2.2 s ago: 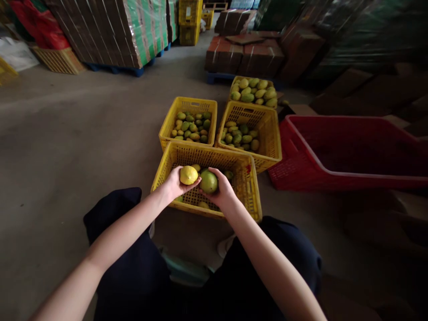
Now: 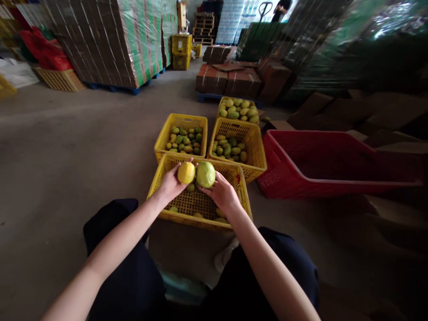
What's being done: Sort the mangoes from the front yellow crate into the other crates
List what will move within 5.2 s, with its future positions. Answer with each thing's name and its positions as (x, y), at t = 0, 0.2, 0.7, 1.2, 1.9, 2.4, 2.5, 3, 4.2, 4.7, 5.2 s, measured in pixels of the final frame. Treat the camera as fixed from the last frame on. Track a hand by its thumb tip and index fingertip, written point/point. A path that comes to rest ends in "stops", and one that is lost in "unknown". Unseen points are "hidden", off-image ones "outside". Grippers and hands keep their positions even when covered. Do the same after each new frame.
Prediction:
smooth yellow mango: (187, 172) (185, 174) (185, 177) (185, 174) (190, 180) (187, 179) (188, 179) (200, 240) hidden hidden hidden
smooth green mango: (205, 175) (205, 176) (205, 181) (202, 177) (206, 184) (205, 185) (210, 185) (224, 184) (186, 233) (238, 138) hidden
left hand: (183, 160)/(192, 159) (183, 160)/(192, 159) (184, 165)/(194, 162) (178, 166)/(187, 167) (185, 166)/(196, 173) (185, 167)/(191, 170) (184, 171)/(190, 173) (207, 234)/(205, 237) (183, 188)/(185, 189) (172, 201)/(170, 200) (178, 198)/(178, 199)
right hand: (215, 171)/(210, 171) (213, 170)/(206, 173) (212, 164)/(198, 172) (202, 174)/(204, 170) (195, 190)/(209, 174) (207, 179)/(209, 174) (219, 174)/(210, 176) (230, 178)/(222, 178) (187, 219)/(183, 226) (238, 164)/(235, 162) (238, 166)/(237, 160)

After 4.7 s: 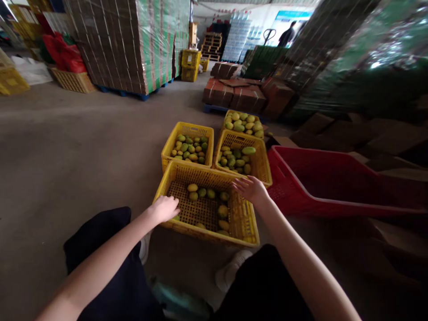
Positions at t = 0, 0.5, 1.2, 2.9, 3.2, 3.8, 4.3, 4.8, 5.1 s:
bumpy yellow-green mango: (193, 196) (193, 196) (192, 204) (289, 198) (280, 193) (250, 187) (225, 193) (225, 194) (232, 191)
wrinkled yellow mango: (201, 226) (201, 226) (201, 226) (201, 226) (205, 225) (204, 182) (198, 184) (203, 189) (207, 186)
left hand: (180, 209)/(177, 208) (182, 205)/(182, 207) (193, 209)/(193, 203) (207, 224)/(208, 219) (219, 217)/(215, 214) (208, 195)/(213, 176) (199, 180)/(198, 172) (203, 177)/(208, 180) (205, 176)/(212, 177)
right hand: (247, 177)/(244, 174) (248, 179)/(248, 173) (287, 201)/(284, 193) (301, 194)/(291, 190) (289, 186)/(283, 187) (254, 177)/(250, 176) (224, 187)/(223, 184) (225, 186)/(222, 189) (236, 182)/(230, 185)

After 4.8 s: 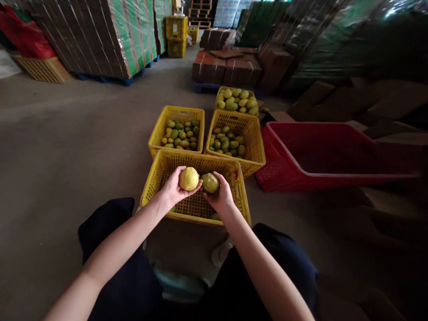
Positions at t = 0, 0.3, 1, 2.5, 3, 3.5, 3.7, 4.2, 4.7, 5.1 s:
bumpy yellow-green mango: (211, 183) (217, 178) (213, 173) (204, 174) (211, 176) (218, 174) (229, 171) (225, 172) (222, 170) (216, 167)
wrinkled yellow mango: (189, 178) (193, 175) (189, 172) (187, 165) (191, 172) (199, 173) (197, 167) (198, 167) (198, 163) (195, 161)
left hand: (187, 166)/(193, 169) (189, 166)/(197, 166) (188, 157)/(194, 156) (186, 154)/(188, 152) (186, 163)/(197, 168) (203, 168)/(202, 172) (206, 182)/(197, 161) (205, 183)/(201, 157) (190, 167)/(191, 159) (187, 161)/(189, 156)
right hand: (212, 173)/(208, 177) (222, 168)/(216, 172) (218, 164)/(214, 163) (207, 168)/(204, 170) (217, 168)/(204, 178) (221, 169)/(217, 172) (217, 176)/(235, 164) (216, 180)/(231, 160) (230, 178)/(228, 163) (228, 173)/(224, 165)

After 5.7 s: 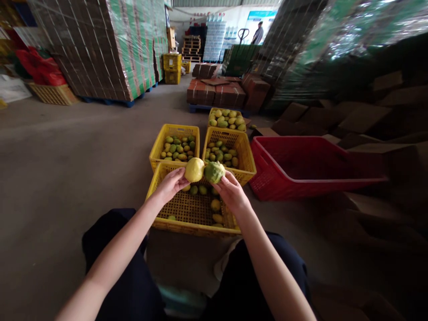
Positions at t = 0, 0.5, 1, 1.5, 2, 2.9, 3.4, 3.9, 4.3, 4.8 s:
bumpy yellow-green mango: (215, 172) (210, 174) (209, 177) (207, 176) (194, 174) (169, 170) (176, 181) (179, 179) (183, 174) (178, 173)
wrinkled yellow mango: (195, 169) (191, 173) (190, 179) (185, 172) (184, 187) (199, 180) (194, 185) (190, 190) (201, 186) (204, 187)
left hand: (186, 169)/(187, 170) (193, 174)/(193, 170) (192, 172)/(194, 174) (178, 165)/(187, 165) (180, 176)/(192, 173) (162, 156)/(172, 162) (167, 166)/(185, 174) (178, 171)/(180, 171) (177, 167)/(182, 166) (174, 163)/(185, 164)
right hand: (222, 177)/(220, 171) (214, 178)/(210, 172) stops

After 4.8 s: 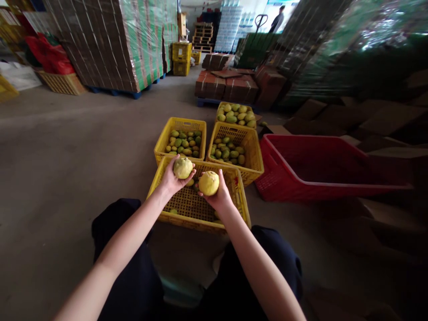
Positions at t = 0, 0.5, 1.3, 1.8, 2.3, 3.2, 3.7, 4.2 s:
bumpy yellow-green mango: (183, 168) (184, 168) (189, 254) hidden hidden hidden hidden hidden
wrinkled yellow mango: (209, 183) (205, 183) (242, 183) (237, 190) (194, 234) hidden hidden hidden
left hand: (179, 157)/(191, 158) (179, 161)/(190, 160) (202, 239)/(201, 244) (183, 181)/(185, 184) (176, 203)/(176, 199) (174, 211)/(174, 211) (190, 185)/(192, 181) (192, 195)/(188, 190)
right hand: (218, 170)/(204, 173) (208, 172)/(201, 176) (248, 175)/(242, 174) (239, 183)/(237, 183) (189, 221)/(190, 228) (261, 189)/(258, 180) (278, 195)/(278, 192) (281, 197)/(280, 193)

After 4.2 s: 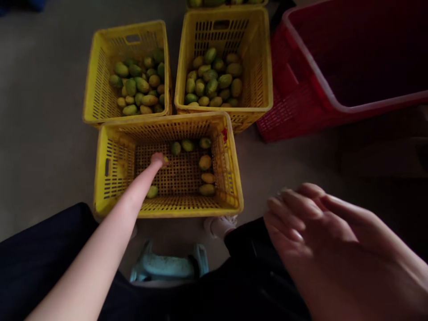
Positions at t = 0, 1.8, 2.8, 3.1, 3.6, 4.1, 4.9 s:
large yellow mango: (164, 160) (223, 175) (91, 195) (53, 235) (129, 188) (142, 190) (141, 195)
small yellow mango: (208, 177) (171, 154) (102, 181) (119, 193) (110, 171) (129, 164) (132, 167)
left hand: (170, 163)/(164, 158) (175, 149)/(180, 157) (42, 245)/(63, 194) (36, 301)/(71, 221) (45, 169)/(87, 161) (86, 162)/(118, 163) (90, 160)/(113, 156)
right hand: (306, 197)/(308, 194) (257, 163)/(234, 155) (62, 187)/(93, 163) (63, 231)/(59, 182) (110, 166)/(135, 147) (144, 164)/(140, 167) (145, 169)/(137, 175)

